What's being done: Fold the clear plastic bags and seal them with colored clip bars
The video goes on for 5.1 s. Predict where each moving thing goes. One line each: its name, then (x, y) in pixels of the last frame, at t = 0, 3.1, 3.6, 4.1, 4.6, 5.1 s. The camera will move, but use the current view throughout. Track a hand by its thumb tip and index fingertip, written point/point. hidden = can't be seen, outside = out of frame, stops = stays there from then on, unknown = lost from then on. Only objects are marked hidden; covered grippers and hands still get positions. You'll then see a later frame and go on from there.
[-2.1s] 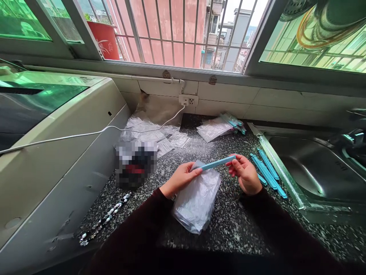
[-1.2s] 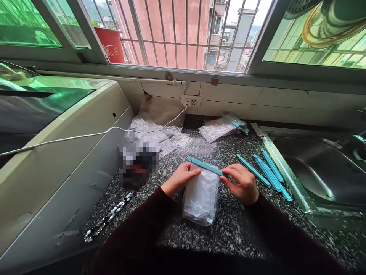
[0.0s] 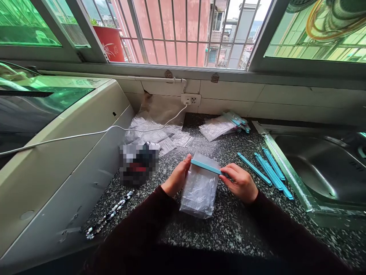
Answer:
folded clear plastic bag: (200, 189) (197, 187) (197, 186) (202, 182) (206, 182) (203, 186)
blue clip bar: (206, 167) (227, 166) (226, 166) (226, 165) (232, 160) (229, 168)
left hand: (193, 155)/(201, 167) (183, 150)/(192, 155) (184, 151)/(194, 156) (198, 162)/(200, 163) (201, 167)/(202, 165) (200, 163)/(200, 165)
right hand: (221, 174)/(219, 172) (235, 169)/(237, 165) (226, 169)/(229, 165) (225, 168)/(225, 164) (231, 161)/(232, 159) (226, 169)/(226, 166)

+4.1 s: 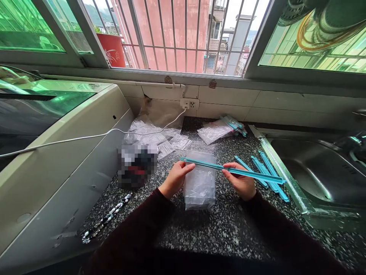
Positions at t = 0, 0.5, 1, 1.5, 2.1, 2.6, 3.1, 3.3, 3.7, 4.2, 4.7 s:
folded clear plastic bag: (200, 184) (203, 184) (201, 189) (200, 186) (201, 186) (201, 188) (202, 187) (202, 187) (202, 189) (204, 194) (208, 191)
blue clip bar: (223, 168) (229, 163) (226, 171) (225, 171) (223, 173) (216, 178) (207, 174) (209, 172) (211, 177) (206, 173) (209, 169)
left hand: (196, 165)/(198, 166) (199, 169)/(200, 167) (198, 165)/(198, 168) (196, 164)/(196, 168) (196, 164)/(196, 167) (196, 166)/(196, 170) (199, 168)/(197, 172) (199, 167)/(197, 170) (200, 168)/(199, 172) (206, 176)/(198, 177) (202, 171)/(198, 173)
right hand: (222, 170)/(223, 167) (228, 164)/(229, 162) (223, 172)/(223, 168) (221, 173)/(222, 169) (227, 176)/(227, 171) (226, 181)/(225, 176) (224, 178)/(224, 174) (225, 179)/(226, 177) (223, 178)/(223, 163) (221, 175)/(222, 175) (223, 172)/(223, 172)

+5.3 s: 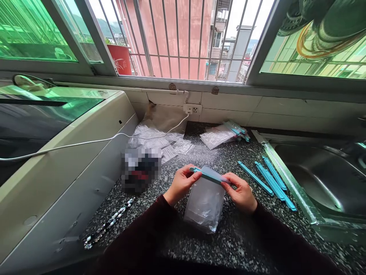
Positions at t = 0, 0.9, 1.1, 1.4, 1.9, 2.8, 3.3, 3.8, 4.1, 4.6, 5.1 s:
folded clear plastic bag: (205, 201) (206, 202) (208, 195) (216, 188) (203, 202) (202, 199) (210, 182) (219, 145) (218, 132) (216, 128) (209, 129)
blue clip bar: (210, 176) (210, 176) (214, 171) (220, 166) (207, 177) (205, 174) (214, 162) (227, 137) (228, 126) (224, 124) (218, 128)
left hand: (203, 172)/(200, 176) (203, 171)/(198, 178) (207, 178)/(205, 180) (211, 189)/(206, 193) (205, 173)/(205, 175) (202, 170)/(201, 177) (208, 179)/(207, 178) (209, 145)/(205, 139) (219, 143)/(212, 131) (213, 137)/(211, 129) (203, 146)/(205, 140)
right hand: (222, 182)/(219, 182) (222, 181)/(219, 182) (226, 178)/(224, 180) (233, 172)/(232, 174) (218, 183)/(217, 176) (222, 180)/(222, 175) (228, 173)/(229, 172) (235, 146)/(237, 147) (228, 133)/(232, 134) (221, 132)/(227, 134) (209, 136)/(211, 139)

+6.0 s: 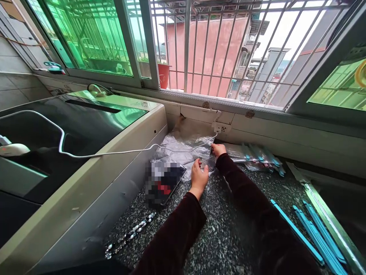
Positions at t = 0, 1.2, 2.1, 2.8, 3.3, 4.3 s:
clear plastic zip bag: (194, 150) (233, 223) (247, 241) (240, 214) (233, 210) (258, 242)
left hand: (206, 166)/(201, 160) (209, 208)/(207, 211) (216, 211)/(210, 216) (208, 199)/(206, 206) (203, 186)/(201, 184) (217, 212)/(215, 213)
right hand: (209, 142)/(210, 142) (266, 208)/(267, 210) (284, 218)/(279, 219) (277, 223)/(275, 225) (279, 231)/(280, 231) (280, 203)/(275, 198)

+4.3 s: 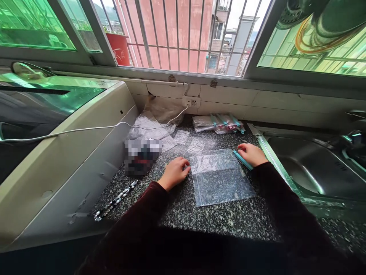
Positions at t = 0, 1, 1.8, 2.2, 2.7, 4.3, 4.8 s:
clear plastic zip bag: (220, 178) (219, 155) (200, 188) (206, 193) (196, 191) (186, 184) (189, 173)
left hand: (190, 168)/(189, 169) (192, 155)/(189, 153) (175, 191)/(173, 194) (181, 195)/(175, 206) (174, 196)/(168, 209) unknown
right hand: (238, 151)/(235, 150) (249, 139)/(254, 141) (236, 194)/(234, 194) (234, 199)/(243, 208) (230, 192)/(232, 193) (221, 184)/(223, 188) (225, 178)/(224, 183)

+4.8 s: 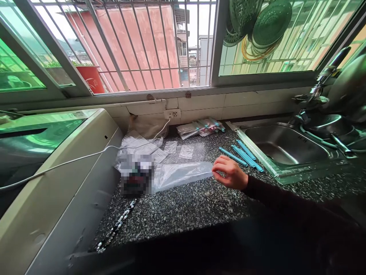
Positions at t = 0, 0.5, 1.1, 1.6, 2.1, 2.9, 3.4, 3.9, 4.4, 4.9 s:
clear plastic zip bag: (182, 175) (189, 176) (202, 173) (205, 163) (196, 175) (198, 196) (198, 183) (197, 201) (191, 202) (191, 199)
right hand: (213, 171)/(213, 175) (210, 165)/(210, 169) (218, 151)/(216, 152) (225, 144)/(227, 148) (214, 164)/(212, 160) (205, 186)/(209, 186) (199, 172)/(205, 177) (201, 165)/(207, 170) (200, 167)/(206, 172) (200, 168)/(205, 173)

